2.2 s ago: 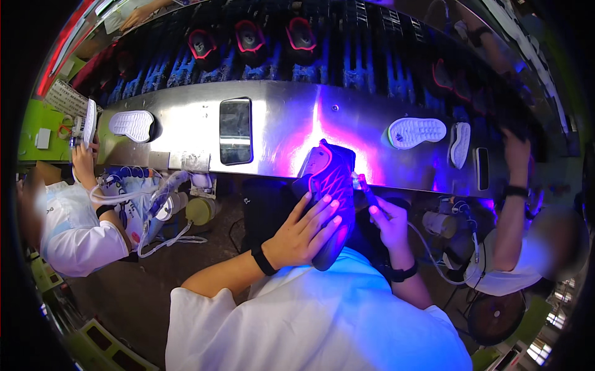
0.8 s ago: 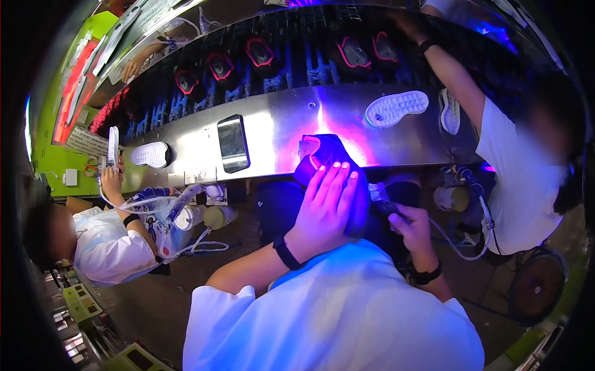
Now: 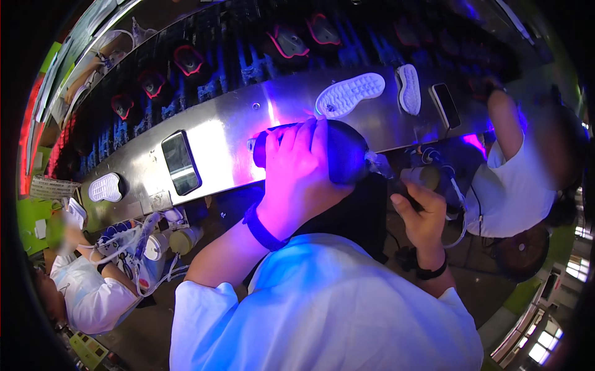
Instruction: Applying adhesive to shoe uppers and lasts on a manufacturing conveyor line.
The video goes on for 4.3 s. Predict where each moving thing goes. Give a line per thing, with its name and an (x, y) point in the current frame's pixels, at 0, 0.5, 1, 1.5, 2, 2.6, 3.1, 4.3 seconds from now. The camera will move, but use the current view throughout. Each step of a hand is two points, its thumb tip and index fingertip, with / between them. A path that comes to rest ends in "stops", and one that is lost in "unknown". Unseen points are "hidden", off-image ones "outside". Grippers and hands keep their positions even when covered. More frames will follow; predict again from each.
glue brush with hose: (394, 181) (374, 129) (358, 120) (378, 144) (371, 159) (383, 188) (395, 169) (355, 129)
black shoe upper with red trim: (321, 153) (299, 113) (303, 146) (326, 168) (340, 173) (296, 174) (307, 171) (311, 161)
left hand: (345, 176)/(323, 119) (309, 149)/(286, 82) (308, 201)/(290, 126) (340, 205)/(328, 155) (343, 170)/(336, 154) (291, 161)/(286, 141) (279, 151)/(302, 157) (286, 146)/(308, 139)
right hand: (391, 196)/(397, 180) (365, 144)/(368, 128) (365, 138)/(360, 118) (386, 162)/(381, 145) (375, 175)/(372, 161) (392, 203)/(385, 186) (404, 187)/(402, 164) (362, 153)/(362, 135)

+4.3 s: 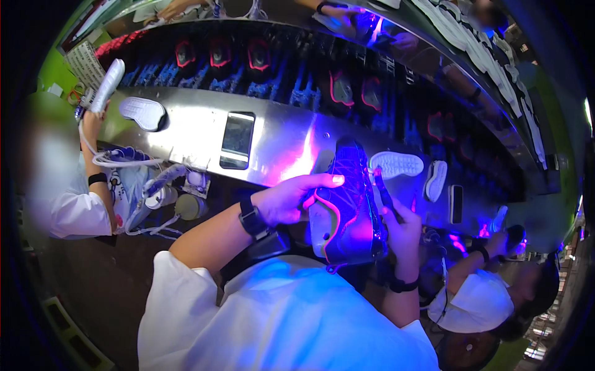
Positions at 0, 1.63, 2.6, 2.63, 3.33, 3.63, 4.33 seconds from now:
glue brush with hose: (384, 193) (414, 218) (393, 205) (389, 205) (366, 211) (368, 211) (382, 245)
black shoe upper with red trim: (351, 204) (302, 67) stops
black shoe upper with red trim: (372, 94) (372, 94) (353, 198) (350, 202) (340, 213) (342, 214) (365, 217)
left hand: (338, 183)/(353, 185) (355, 60)/(350, 52) (355, 214)/(357, 165) (351, 223)/(355, 176) (330, 239)/(343, 223) (331, 239)/(345, 223) (360, 243)/(376, 213)
right hand: (380, 213)/(386, 200) (407, 233)/(411, 225) (391, 217)/(393, 207) (388, 216)/(390, 206) (367, 223)/(366, 214) (370, 224)/(368, 215) (382, 255)/(378, 244)

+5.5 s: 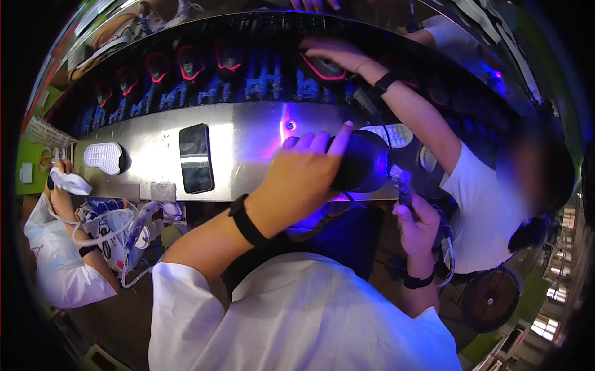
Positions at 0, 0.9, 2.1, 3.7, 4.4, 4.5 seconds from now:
glue brush with hose: (404, 190) (393, 206) (404, 242) (381, 207) (445, 164) (445, 172)
black shoe upper with red trim: (346, 162) (341, 223) (318, 223) (329, 172) (382, 196) (386, 200)
left hand: (343, 194)/(343, 126) (346, 261)/(346, 202) (303, 195)/(316, 201) (314, 220)/(324, 147) (354, 210)/(388, 235) (359, 218)/(392, 240)
right hand: (395, 208)/(399, 191) (394, 225)/(394, 207) (410, 262)/(412, 241) (384, 224)/(386, 205) (445, 187)/(454, 157) (444, 194)/(454, 166)

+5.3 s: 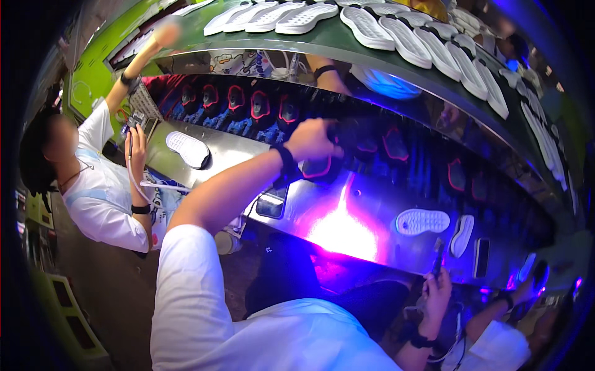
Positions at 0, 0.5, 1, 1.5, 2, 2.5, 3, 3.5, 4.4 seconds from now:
glue brush with hose: (437, 262) (435, 269) (432, 255) (432, 261) (430, 272) (401, 261) (384, 265) (387, 267) (403, 317)
black shoe upper with red trim: (327, 153) (319, 134) (313, 118) stops
black shoe upper with red trim: (395, 145) (395, 145) (395, 145) (400, 149) (384, 171) (355, 268) (351, 274) (351, 274) (384, 280)
black shoe upper with red trim: (366, 139) (366, 139) (341, 128) (347, 130) stops
left hand: (341, 153)/(336, 129) (325, 88)/(325, 81) (358, 117)/(340, 108) (398, 120)/(395, 113) (373, 146)/(376, 148) (358, 291)/(363, 255) (344, 297)/(354, 281) (343, 294)/(355, 281) (380, 297)/(401, 267)
right hand: (430, 276)/(436, 264) (426, 284)/(434, 273) (423, 271)/(433, 260) (423, 274)/(431, 264) (423, 283)/(428, 272) (401, 271)/(405, 256) (381, 274)/(383, 262) (385, 278)/(390, 264) (396, 326)/(400, 311)

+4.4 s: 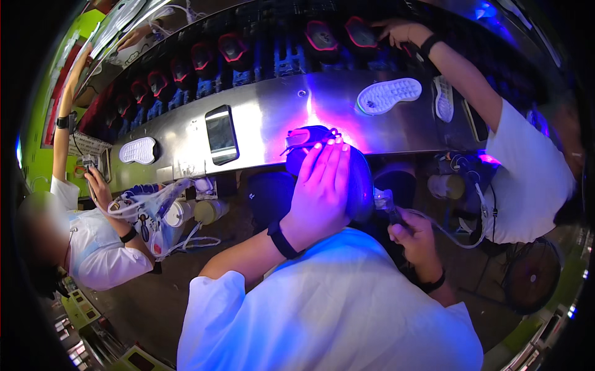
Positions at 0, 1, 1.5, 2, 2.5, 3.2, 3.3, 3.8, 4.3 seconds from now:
glue brush with hose: (394, 213) (414, 137) (401, 119) (399, 143) (400, 158) (421, 185) (424, 180) (436, 142) (418, 150)
black shoe upper with red trim: (335, 172) (355, 113) (348, 137) (362, 158) (360, 159) (339, 159) (344, 159) (373, 153) (357, 146)
left hand: (347, 197)/(346, 147) (330, 145)/(334, 85) (347, 187)/(343, 118) (370, 170)/(365, 140) (365, 150)/(358, 130) (331, 135)/(334, 136) (335, 132)/(343, 140) (343, 134)/(370, 145) (337, 153)/(371, 164)
right hand: (390, 227)/(388, 207) (408, 149)/(406, 133) (405, 138)/(398, 115) (405, 160)/(402, 143) (404, 172)/(401, 153) (420, 201)/(417, 181) (422, 196)/(420, 173) (442, 158)/(438, 133) (417, 159)/(414, 136)

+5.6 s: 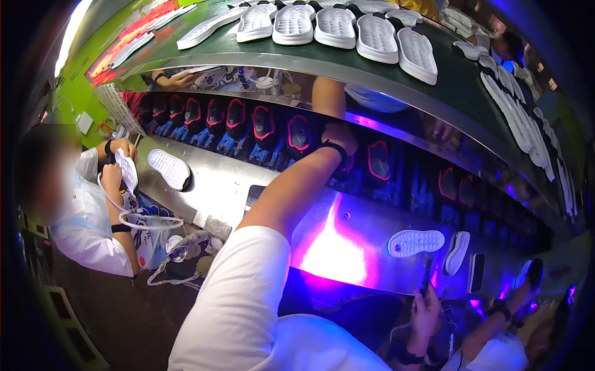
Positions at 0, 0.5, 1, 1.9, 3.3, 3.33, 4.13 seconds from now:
glue brush with hose: (427, 276) (425, 281) (421, 297) (372, 275) (381, 323) (382, 324) (422, 318)
black shoe upper with red trim: (378, 160) (378, 160) (352, 192) (331, 296) (350, 297) (351, 297) (389, 281)
black shoe upper with red trim: (342, 160) (337, 155) (329, 149) stops
left hand: (355, 132)/(348, 127) (358, 131)/(354, 122) (365, 161)/(362, 149) (324, 322)/(334, 305) (351, 328)/(366, 297) (352, 327)/(368, 296) (396, 304)/(405, 262)
right hand: (416, 294)/(424, 281) (416, 299)/(425, 285) (413, 311)/(418, 299) (372, 286)/(376, 275) (378, 331)/(378, 321) (379, 332)/(379, 321) (415, 326)/(425, 314)

